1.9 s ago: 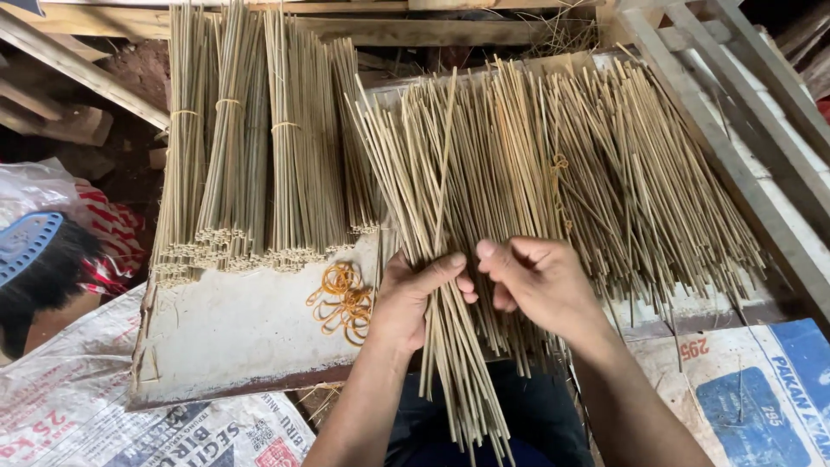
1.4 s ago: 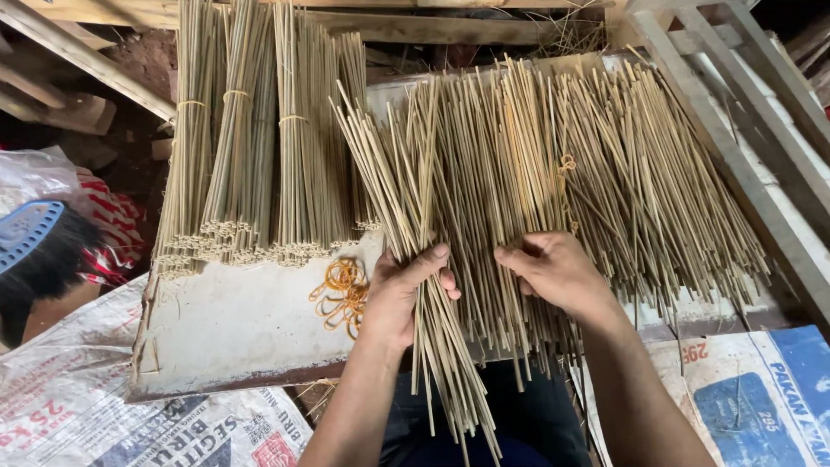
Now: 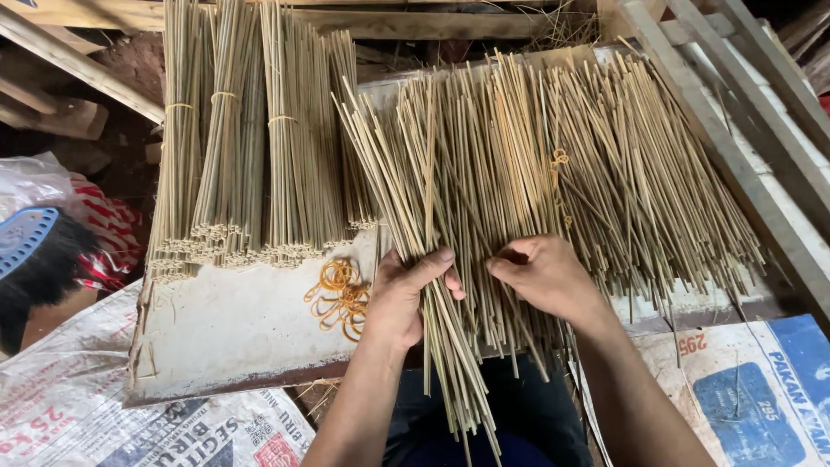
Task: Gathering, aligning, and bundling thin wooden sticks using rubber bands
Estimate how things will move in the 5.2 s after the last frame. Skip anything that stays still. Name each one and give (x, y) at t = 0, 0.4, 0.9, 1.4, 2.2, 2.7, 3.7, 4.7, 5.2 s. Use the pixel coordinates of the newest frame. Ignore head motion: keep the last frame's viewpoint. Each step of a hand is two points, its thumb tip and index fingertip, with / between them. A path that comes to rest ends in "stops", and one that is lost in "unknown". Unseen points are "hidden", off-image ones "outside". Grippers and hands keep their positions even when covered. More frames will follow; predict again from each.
thin wooden stick: hidden (487, 239) (453, 296) (434, 278) hidden hidden hidden hidden hidden
thin wooden stick: hidden hidden hidden hidden (522, 190) (412, 248) hidden hidden hidden
thin wooden stick: hidden hidden hidden hidden hidden hidden hidden (504, 214) (470, 227)
left hand: (453, 256)/(443, 259) (449, 257)/(443, 265) (471, 259)/(454, 252) (459, 260)/(445, 261) (459, 256)/(445, 252) (446, 255)/(431, 248) (456, 254)/(444, 248) stops
right hand: (488, 268)/(494, 281) (496, 262)/(497, 280) (472, 293)/(478, 307) (481, 246)/(518, 285) (537, 226)/(534, 217) (511, 254)/(523, 274) (516, 261)/(509, 278) (500, 249)/(514, 276) (490, 284)/(494, 302)

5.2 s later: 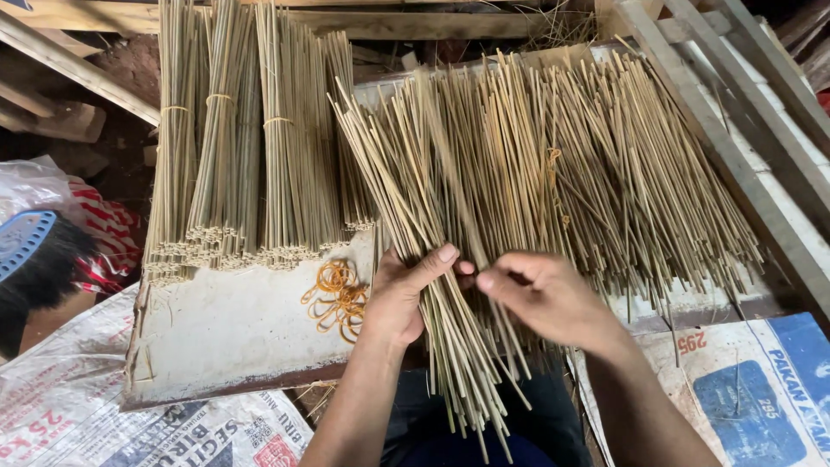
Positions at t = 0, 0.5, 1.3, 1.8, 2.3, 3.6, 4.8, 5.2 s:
bundle of thin wooden sticks: (423, 266) (421, 268) (425, 270) (394, 237) (278, 278) (298, 219) (376, 329) (276, 361)
thin wooden stick: (469, 227) (426, 266) (431, 270) hidden hidden hidden hidden hidden
left hand: (458, 253)/(444, 248) (456, 259)/(446, 256) (458, 260)/(445, 252) (453, 250)/(437, 242) (272, 301)/(197, 302) (334, 237)/(329, 237) (429, 425)/(389, 364) (323, 356)/(311, 348)
right hand: (489, 284)/(493, 302) (483, 256)/(503, 271) (514, 248)/(519, 279) (413, 354)/(421, 243) (234, 384)/(288, 266) (327, 328)/(330, 303) (405, 234)/(414, 245) (336, 282)/(326, 262)

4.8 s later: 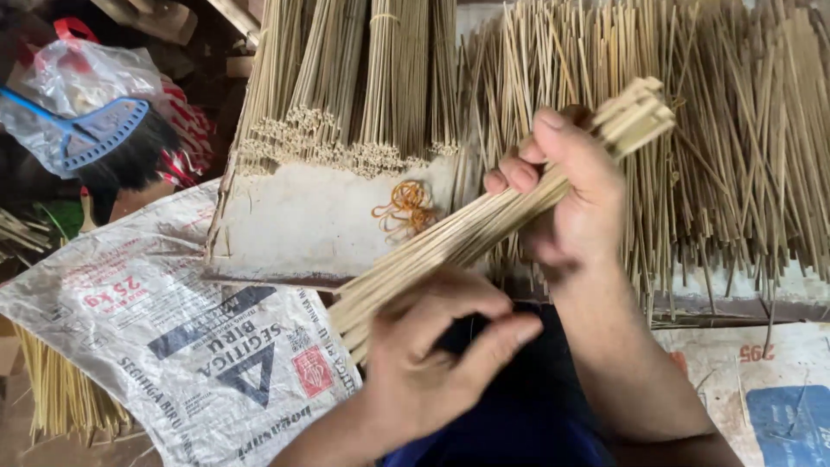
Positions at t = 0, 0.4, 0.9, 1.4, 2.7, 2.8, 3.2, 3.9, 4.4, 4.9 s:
bundle of thin wooden sticks: (486, 223) (369, 245) (385, 247) (420, 214) (415, 220) (419, 221) (465, 241) (440, 220) (493, 285) (533, 246)
orange rubber band: hidden hidden (435, 204) (451, 187) (446, 199) (456, 203) (500, 221) (498, 216) (560, 249) (544, 225)
left hand: (542, 318)/(505, 253) (416, 249)/(403, 241) (420, 252)/(415, 240) (463, 204)/(453, 203) (460, 224)/(456, 219) (463, 237)/(464, 223) (487, 312)/(485, 287) (460, 210)/(458, 214) (533, 306)/(498, 296) (558, 278)/(551, 207)
right hand: (547, 120)/(550, 137) (434, 183)/(421, 166) (441, 200)/(436, 192) (464, 189)/(461, 193) (461, 208)/(458, 215) (470, 205)/(465, 216) (549, 167)/(538, 182) (582, 231)/(563, 241) (794, 150)/(626, 180) (573, 176)/(588, 106)

